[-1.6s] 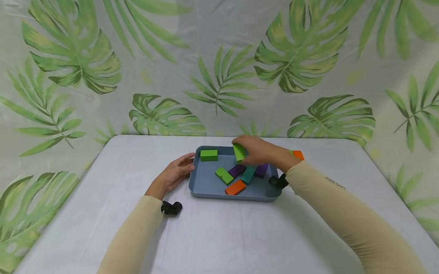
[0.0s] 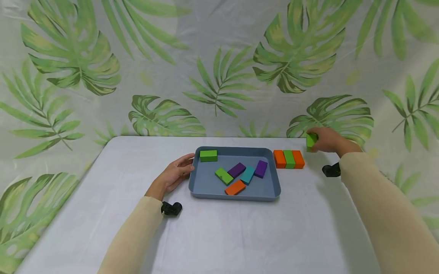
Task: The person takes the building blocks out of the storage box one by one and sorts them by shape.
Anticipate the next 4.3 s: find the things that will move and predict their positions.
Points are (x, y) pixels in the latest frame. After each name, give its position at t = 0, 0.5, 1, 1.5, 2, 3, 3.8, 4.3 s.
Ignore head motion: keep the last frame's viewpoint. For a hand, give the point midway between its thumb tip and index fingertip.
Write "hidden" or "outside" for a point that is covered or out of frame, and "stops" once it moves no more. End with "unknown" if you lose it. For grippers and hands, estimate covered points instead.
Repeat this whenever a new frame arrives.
thick green block: (311, 142) (312, 150) (310, 159) stops
right hand: (311, 142) (313, 150) (310, 158) (308, 158) (305, 159) (304, 156) (241, 145) (216, 154)

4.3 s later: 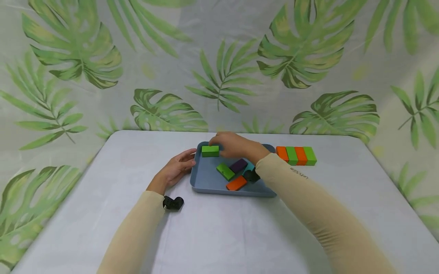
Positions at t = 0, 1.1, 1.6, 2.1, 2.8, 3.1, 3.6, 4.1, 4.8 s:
thick green block: (210, 151) (209, 154) (209, 155) (207, 156) (205, 156) (204, 157) (220, 157) (256, 157) (306, 147)
right hand: (218, 150) (216, 158) (212, 152) (208, 155) (206, 155) (205, 156) (219, 156) (254, 157) (303, 148)

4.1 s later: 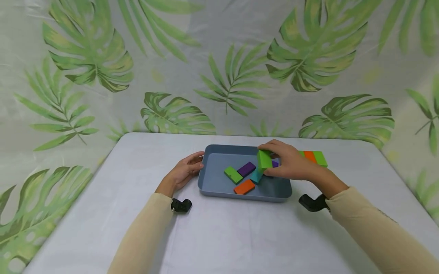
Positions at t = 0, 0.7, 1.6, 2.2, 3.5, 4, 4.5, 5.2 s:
thick green block: (265, 161) (315, 151) (340, 159) (334, 160) (330, 159) stops
right hand: (262, 160) (313, 152) (339, 158) (333, 160) (329, 159) (328, 159) (327, 159) (313, 141)

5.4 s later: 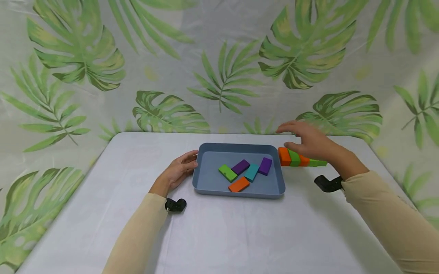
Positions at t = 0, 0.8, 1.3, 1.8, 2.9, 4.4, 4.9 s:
flat green block: (228, 173) (228, 173) (228, 173) (227, 172) (228, 165) (243, 156) (278, 151)
right hand: (282, 140) (233, 161) (228, 166) (229, 171) (228, 165) (242, 156) (277, 152)

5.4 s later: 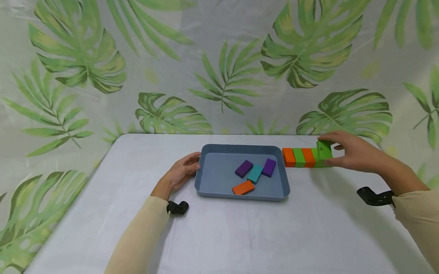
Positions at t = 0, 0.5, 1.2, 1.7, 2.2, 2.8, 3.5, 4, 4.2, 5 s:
flat green block: (324, 150) (339, 150) (351, 155) (347, 158) (345, 166) (339, 178) (341, 189) (343, 190) stops
right hand: (322, 151) (337, 151) (349, 154) (346, 157) (345, 166) (338, 178) (341, 189) (342, 192) (342, 188) (291, 170)

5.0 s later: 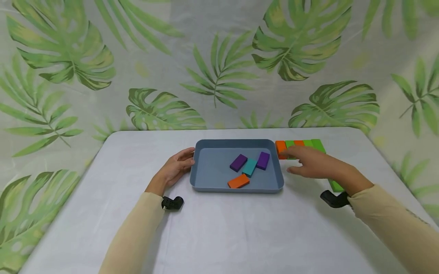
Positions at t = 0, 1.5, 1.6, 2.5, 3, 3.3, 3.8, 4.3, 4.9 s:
flat purple block: (263, 161) (260, 161) (260, 160) (281, 146) (301, 148) (311, 152) (318, 160) (320, 173) (322, 180)
right hand: (284, 163) (260, 158) (260, 158) (281, 146) (298, 149) (307, 152) (314, 160) (317, 173) (318, 180)

